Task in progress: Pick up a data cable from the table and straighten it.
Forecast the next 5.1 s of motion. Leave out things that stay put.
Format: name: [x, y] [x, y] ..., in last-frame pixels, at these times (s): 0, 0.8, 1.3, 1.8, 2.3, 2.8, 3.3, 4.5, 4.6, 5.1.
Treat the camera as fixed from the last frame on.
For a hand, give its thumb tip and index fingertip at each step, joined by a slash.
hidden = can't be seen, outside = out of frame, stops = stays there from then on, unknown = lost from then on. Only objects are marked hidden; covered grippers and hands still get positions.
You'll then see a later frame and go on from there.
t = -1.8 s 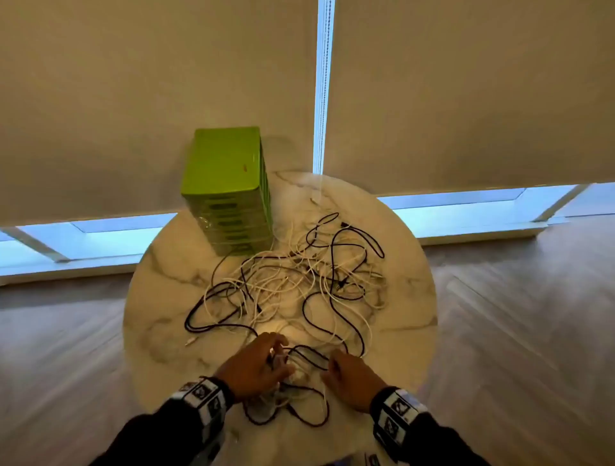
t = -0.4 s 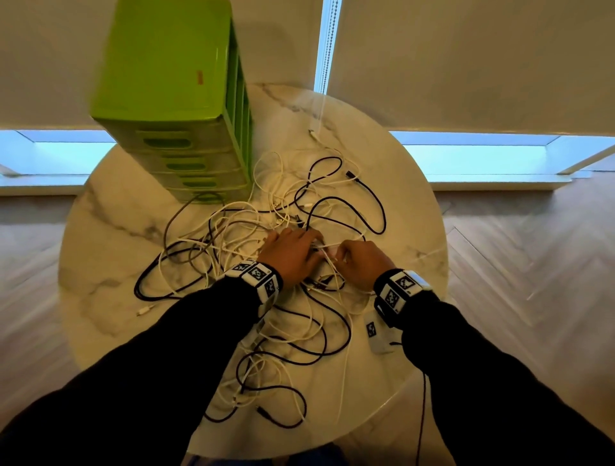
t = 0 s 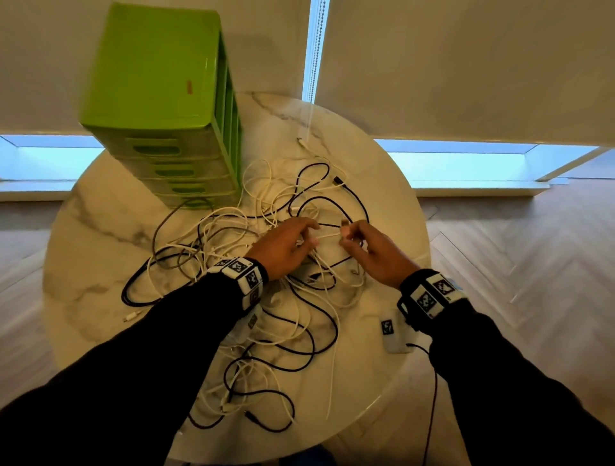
pink data cable: [329, 236] [310, 237] [288, 232] [305, 239] [286, 235] [303, 245] [268, 209] [462, 379] [438, 378] [437, 307]
left hand: [316, 239]/[319, 228] [294, 221]/[311, 229] [214, 149]/[241, 177] [295, 211]/[317, 232] [181, 138]/[210, 169] [302, 220]/[313, 226] [161, 152]/[191, 159] [466, 288]/[472, 313] [451, 292]/[459, 323] [400, 273]/[408, 299]
right hand: [342, 242]/[344, 241] [323, 248]/[322, 257] [352, 247]/[351, 262] [314, 253]/[318, 275] [354, 253]/[355, 269] [308, 262]/[312, 268] [350, 259]/[347, 263] [518, 412]/[506, 416] [482, 422]/[472, 414] [451, 357]/[438, 361]

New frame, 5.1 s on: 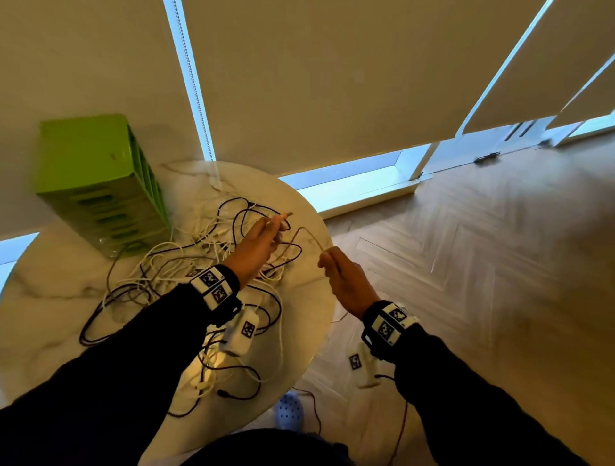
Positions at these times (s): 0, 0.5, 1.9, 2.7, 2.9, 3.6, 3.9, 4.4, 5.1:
pink data cable: [303, 229] [261, 248] [259, 300] [254, 299] [256, 316] [247, 337] [227, 324] [239, 343] [175, 308]
black data cable: [231, 200] hidden [232, 197] [217, 265] [206, 261] [196, 255] [185, 248] [181, 231] [180, 238]
left hand: [273, 215]/[286, 231] [248, 189]/[256, 190] [223, 233]/[227, 238] [162, 219]/[185, 231] [101, 206]/[133, 219] [155, 218]/[180, 230] [54, 196]/[90, 191] [161, 217]/[187, 233] [10, 187]/[42, 192]
right hand: [323, 255]/[321, 265] [263, 280]/[256, 271] [275, 197]/[277, 200] [231, 261]/[237, 275] [253, 267]/[259, 279] [201, 259]/[206, 273] [239, 255]/[250, 264] [183, 231]/[187, 240] [237, 245]/[246, 255]

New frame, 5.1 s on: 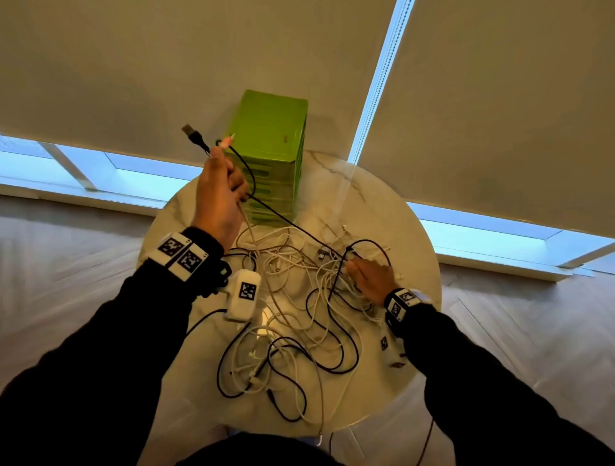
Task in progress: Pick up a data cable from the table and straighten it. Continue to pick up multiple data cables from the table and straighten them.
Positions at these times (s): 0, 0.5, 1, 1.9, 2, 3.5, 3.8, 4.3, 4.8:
pink data cable: [279, 307] [307, 356] [398, 354] [385, 291] [386, 286] [337, 318] [340, 336] [349, 337] [367, 340]
black data cable: [298, 228] [311, 271] [413, 350] [398, 274] [397, 271] [340, 319] [340, 336] [351, 340] [369, 332]
white data cable: hidden hidden hidden hidden hidden [394, 283] [385, 292] [399, 293] [382, 261]
left hand: [214, 149]/[232, 161] [307, 204]/[319, 205] [442, 283]/[456, 288] [381, 245]/[393, 269] [379, 245]/[390, 264] [353, 244]/[339, 245] [355, 258]/[345, 256] [363, 264]/[361, 263] [372, 240]/[365, 248]
right hand: [347, 263]/[350, 276] [362, 260]/[351, 257] [388, 360]/[391, 331] [385, 298]/[378, 304] [402, 293]/[392, 300] [347, 309]/[348, 323] [387, 300]/[393, 306] [425, 276]/[424, 277] [379, 264]/[374, 265]

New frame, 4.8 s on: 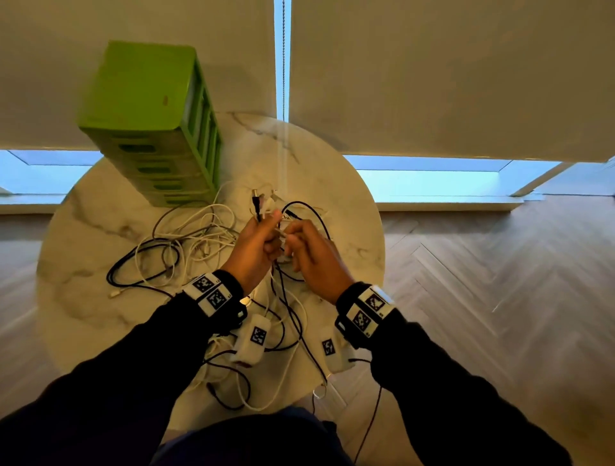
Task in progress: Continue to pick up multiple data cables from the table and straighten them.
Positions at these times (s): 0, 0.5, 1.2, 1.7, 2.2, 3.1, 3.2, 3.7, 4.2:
pink data cable: [288, 322] [261, 320] [183, 354] [209, 351] [211, 332] [186, 316] [188, 309] [150, 358] [179, 309]
black data cable: [290, 312] [264, 309] [183, 349] [208, 336] [216, 315] [189, 310] [193, 303] [152, 328] [194, 309]
white data cable: [283, 235] [246, 257] [180, 243] [202, 218] [188, 234] [198, 238] [198, 242] [165, 254] [197, 247]
left hand: [280, 210]/[276, 220] [228, 222]/[241, 236] [87, 193]/[127, 206] [185, 201]/[210, 197] [156, 181]/[178, 168] [202, 213]/[213, 241] [207, 212]/[208, 240] [42, 147]/[68, 172] [185, 189]/[206, 188]
right hand: [293, 237]/[288, 239] [266, 259]/[266, 275] [262, 207]/[270, 224] [220, 211]/[228, 219] [216, 240]/[220, 262] [207, 236]/[226, 248] [204, 243]/[221, 253] [262, 282]/[275, 294] [218, 261]/[227, 235]

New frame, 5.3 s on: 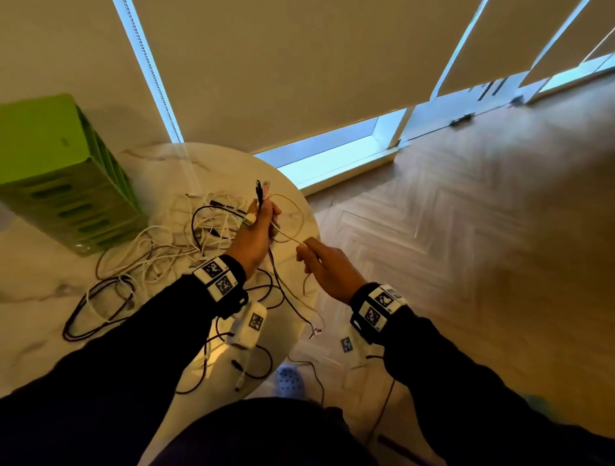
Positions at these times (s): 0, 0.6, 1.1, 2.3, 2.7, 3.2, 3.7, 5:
pink data cable: [293, 293] [281, 277] [256, 232] [241, 298] [243, 294] [235, 294] [196, 306] [148, 324]
black data cable: [283, 291] [281, 277] [256, 232] [241, 298] [243, 294] [235, 294] [193, 308] [145, 331]
white data cable: [291, 239] [271, 266] [256, 232] [243, 297] [247, 292] [240, 292] [199, 305] [151, 322]
white data cable: hidden hidden hidden [257, 258] [257, 216] [202, 236] [197, 258] [153, 226]
left hand: [264, 199]/[277, 214] [268, 191]/[261, 212] [204, 195]/[187, 195] [215, 236]/[202, 234] [217, 231]/[211, 225] [188, 211]/[193, 219] [42, 206]/[94, 222] [53, 181]/[78, 205]
right hand: [299, 246]/[299, 258] [280, 282]/[284, 235] [280, 243]/[299, 250] [256, 248]/[263, 260] [271, 182]/[273, 181] [202, 236]/[200, 234] [237, 265]/[253, 277] [200, 223]/[215, 238]

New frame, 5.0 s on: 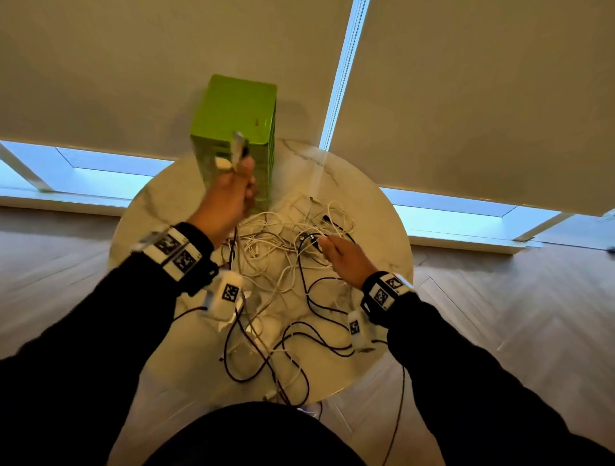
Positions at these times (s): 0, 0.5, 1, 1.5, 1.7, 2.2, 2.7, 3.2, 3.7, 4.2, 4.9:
pink data cable: [245, 307] [271, 294] [336, 306] [388, 332] [397, 341] [380, 330] [399, 331] [373, 285] [333, 303] [329, 303] [337, 290]
black data cable: [240, 312] [267, 289] [334, 305] [387, 331] [395, 340] [378, 329] [399, 331] [371, 282] [333, 303] [327, 308] [335, 292]
white data cable: [248, 307] [273, 294] [340, 307] [395, 332] [402, 338] [386, 335] [401, 332] [374, 287] [334, 304] [333, 306] [342, 290]
white data cable: [288, 225] [303, 230] [380, 260] [426, 338] [414, 317] [451, 318] [401, 334] [376, 290] [336, 306] [335, 308] [344, 293]
left hand: [247, 158]/[252, 184] [277, 186]/[285, 200] [379, 221]/[388, 238] [420, 237]/[431, 263] [426, 250]/[436, 277] [401, 236]/[396, 260] [442, 254]/[420, 279] [378, 200]/[367, 212] [344, 223]/[335, 232] [337, 231]/[324, 240] [336, 214]/[334, 226]
right hand: [321, 238]/[326, 258] [318, 253]/[323, 269] [375, 272]/[371, 281] [442, 364]/[443, 336] [398, 339]/[399, 311] [443, 349]/[445, 348] [367, 351]/[380, 374] [372, 342]/[383, 311] [351, 314]/[349, 329] [361, 308]/[366, 306] [346, 231]/[350, 228]

